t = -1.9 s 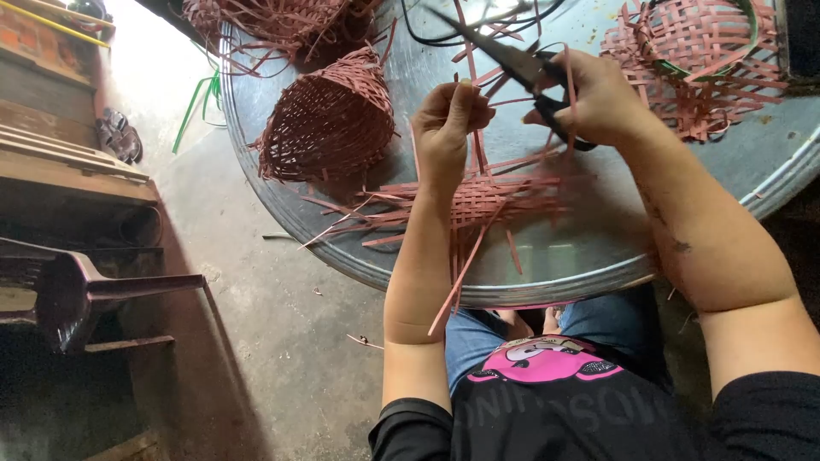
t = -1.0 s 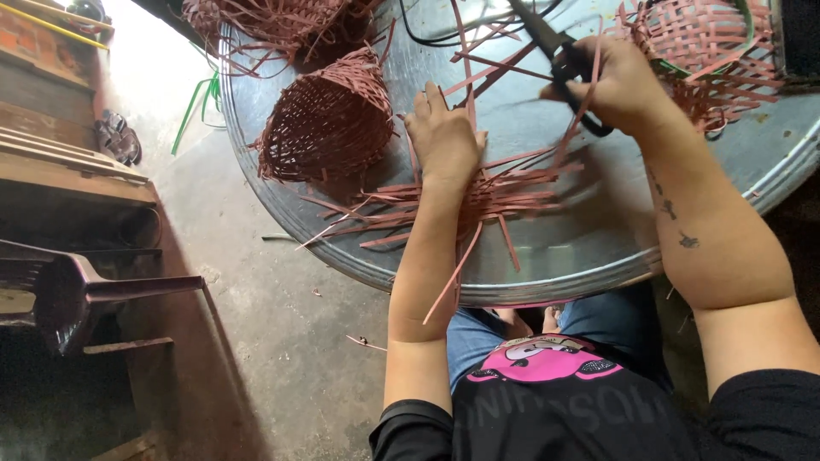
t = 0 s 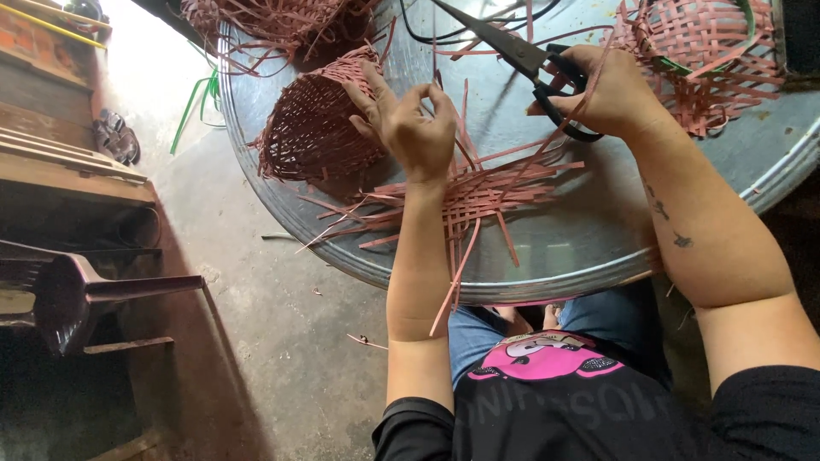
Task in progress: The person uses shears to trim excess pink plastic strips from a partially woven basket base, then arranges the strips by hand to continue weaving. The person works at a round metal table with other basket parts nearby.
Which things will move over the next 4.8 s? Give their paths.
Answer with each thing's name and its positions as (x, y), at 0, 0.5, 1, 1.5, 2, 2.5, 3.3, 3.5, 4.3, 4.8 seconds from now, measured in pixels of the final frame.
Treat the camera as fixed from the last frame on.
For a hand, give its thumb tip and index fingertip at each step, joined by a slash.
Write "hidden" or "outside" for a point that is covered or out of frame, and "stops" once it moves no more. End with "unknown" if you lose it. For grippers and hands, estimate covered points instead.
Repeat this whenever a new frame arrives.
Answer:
black-handled metal shears: (530, 60) (513, 79) (556, 54) (603, 34) (612, 37) (610, 38) (653, 36) (662, 36) (553, 59) (515, 108)
wide pink plastic strip: (505, 87) (505, 87) (505, 87) (505, 87) (505, 87) (505, 87) (525, 71) (506, 72) (392, 79) (379, 56)
thin bent pink plastic strip: (529, 26) (524, 151) (566, 136) (588, 106) (588, 100) (529, 76) (577, 80) (579, 83) (524, 105) (532, 79)
straight pink plastic strip: (434, 45) (395, 52) (399, 40) (396, 39) (396, 39) (396, 39) (396, 39) (396, 39) hidden hidden
flat pink woven basket base: (477, 193) (469, 195) (456, 187) stops
left hand: (432, 93)/(436, 94) (399, 83)/(406, 92) (411, 79)/(410, 83) (468, 79)/(464, 74) (596, 128)/(553, 119) outside/(529, 14) (482, 85)/(488, 88) (478, 72)/(490, 67) (363, 84)/(346, 69) (366, 58)/(311, 37)
right hand: (532, 112)/(546, 75) (507, 121)/(512, 98) (554, 86)/(550, 69) (581, 44)/(583, 36) (591, 38)/(588, 32) (589, 42)/(586, 30) (680, 2)/outside (696, 2)/outside (534, 98)/(556, 76) (528, 140)/(510, 126)

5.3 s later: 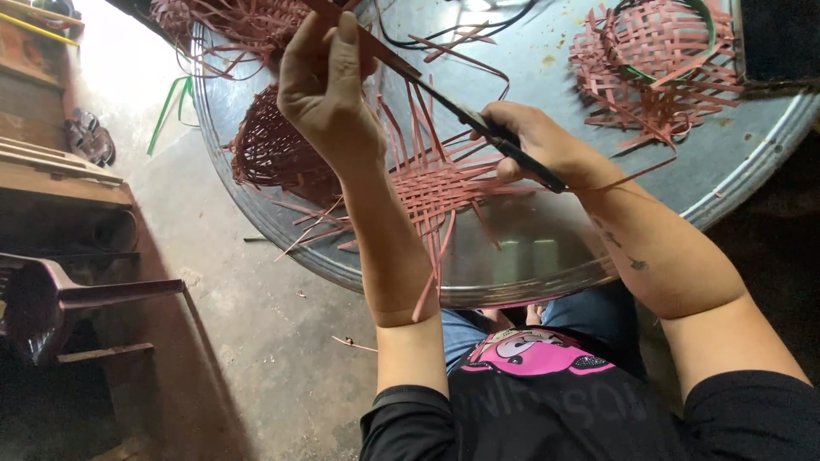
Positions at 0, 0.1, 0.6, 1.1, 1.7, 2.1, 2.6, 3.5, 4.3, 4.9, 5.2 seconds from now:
black-handled metal shears: (484, 125) (484, 120) (483, 126) (485, 120) (489, 122) (487, 124) (484, 123) (483, 184) (493, 193) (499, 189) (497, 187)
wide pink plastic strip: (352, 32) (353, 24) (345, 30) (362, 15) (360, 15) (351, 22) (339, 31) (307, 157) (323, 170) stops
left hand: (350, 33)/(323, 14) (357, 33)/(333, 12) (341, 38)/(324, 22) (359, 24)/(346, 15) (364, 23)/(350, 14) (361, 28)/(342, 21) (356, 29)/(343, 23) (345, 162)/(341, 170) (374, 175)/(371, 182) (379, 177)/(375, 183) (380, 180)/(376, 188)
right hand: (498, 166)/(481, 142) (501, 164)/(479, 138) (498, 166)/(475, 139) (501, 161)/(477, 134) (501, 162)/(481, 140) (503, 166)/(490, 149) (494, 165)/(496, 150) (495, 234)/(514, 200) (509, 234)/(532, 210) (517, 231)/(540, 205) (516, 234)/(543, 201)

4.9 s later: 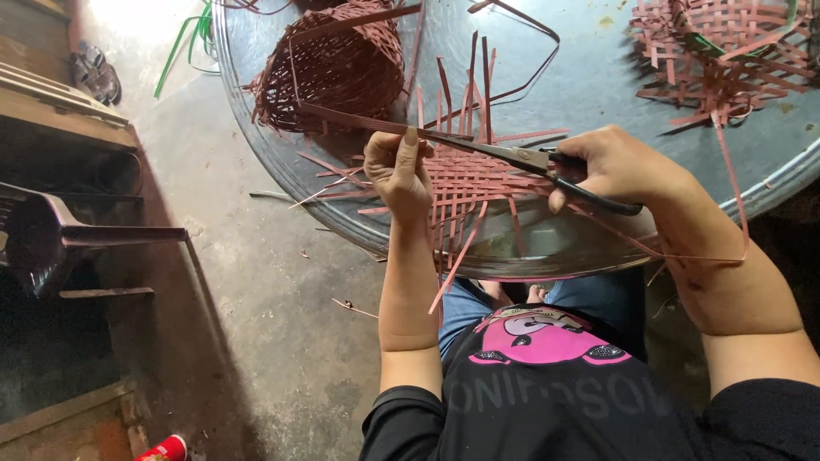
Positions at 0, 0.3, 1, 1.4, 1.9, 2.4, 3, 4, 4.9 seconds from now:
black-handled metal shears: (533, 160) (532, 158) (535, 152) (536, 152) (536, 150) stops
wide pink plastic strip: (352, 119) (352, 118) (352, 130) (352, 131) (350, 132) (369, 133) (366, 138) (366, 130) (369, 140)
left hand: (410, 133)/(404, 140) (411, 136)/(406, 144) (386, 139)/(387, 132) (389, 137)/(388, 138) (390, 136)/(390, 137) (421, 138)/(418, 145) (423, 143)/(415, 144) (389, 140)/(388, 131) (392, 141)/(389, 144)
right hand: (548, 206)/(575, 181) (546, 209)/(579, 176) (548, 206)/(576, 156) (548, 203)/(576, 159) (547, 205)/(564, 141) (549, 206)/(557, 126) (552, 206)/(563, 136) (555, 185)/(568, 138) (551, 199)/(559, 131)

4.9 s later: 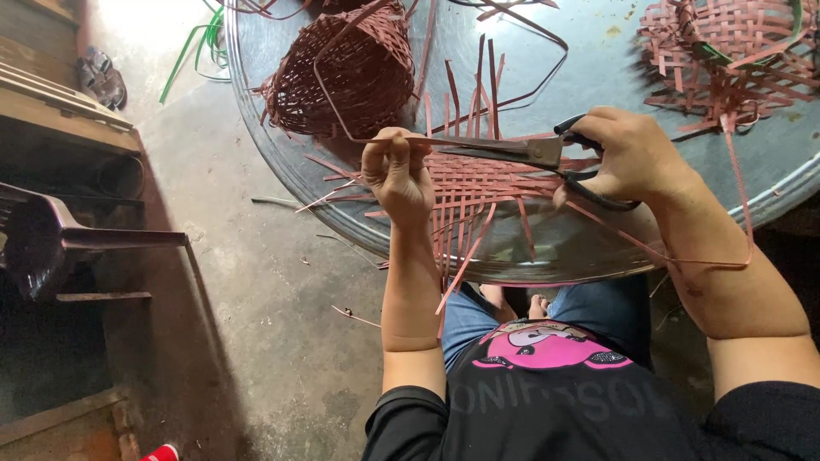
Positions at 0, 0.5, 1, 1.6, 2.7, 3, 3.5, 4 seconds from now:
wide pink plastic strip: (378, 141) (391, 145) (388, 145) (388, 142) (381, 152) (376, 149) (391, 152) (390, 154)
left hand: (400, 143)/(397, 145) (427, 147)/(422, 145) (425, 147)/(419, 145) (418, 144)/(413, 147) (381, 155)/(380, 144) (393, 153)/(395, 146) (415, 155)/(414, 145) (411, 157)/(411, 148)

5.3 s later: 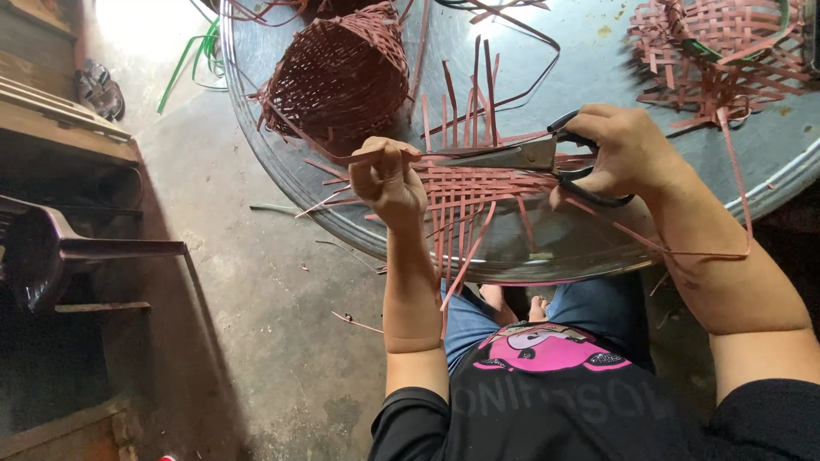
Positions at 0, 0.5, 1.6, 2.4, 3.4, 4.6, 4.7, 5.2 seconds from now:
wide pink plastic strip: (378, 152) (382, 154) (404, 158) (399, 154) (381, 151) stops
left hand: (391, 149)/(386, 150) (407, 147)/(402, 147) (429, 150)/(421, 150) (417, 148)/(417, 160) (393, 153)/(390, 151) stops
right hand: (552, 205)/(559, 135) (562, 213)/(557, 145) (556, 210)/(556, 144) (552, 187)/(561, 136) (555, 195)/(568, 127) (551, 200)/(557, 137) stops

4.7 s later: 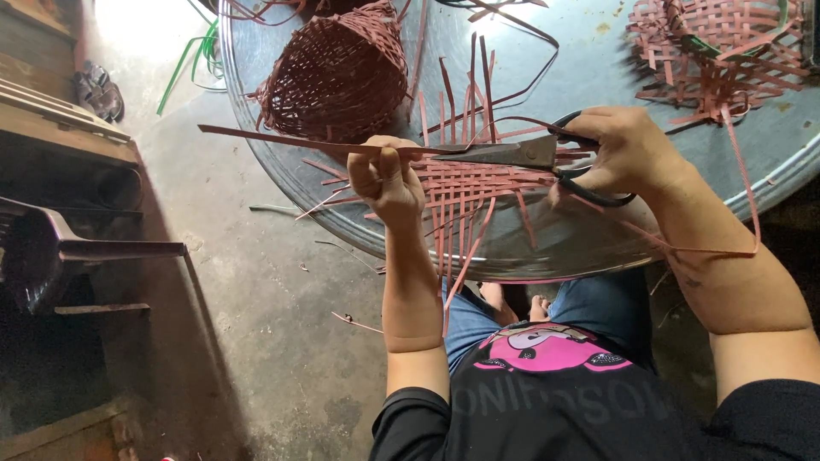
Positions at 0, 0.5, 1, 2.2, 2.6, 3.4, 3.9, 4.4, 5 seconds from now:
wide pink plastic strip: (378, 151) (376, 149) (406, 146) (406, 142) (391, 139) (416, 147) (417, 148) (417, 142) (401, 141)
left hand: (389, 153)/(381, 148) (387, 151)/(383, 148) (426, 149)/(415, 146) (418, 146)/(416, 142) (398, 143)/(394, 140) (439, 148)/(427, 145) (434, 150)/(422, 150) (425, 149)/(418, 151) (395, 143)/(393, 148)
right hand: (552, 198)/(555, 137) (551, 200)/(558, 144) (552, 198)/(558, 123) (556, 177)/(576, 137) (551, 184)/(573, 138) (551, 197)/(575, 134) (552, 200)/(568, 134) (552, 187)/(569, 133) (554, 182)/(574, 128)

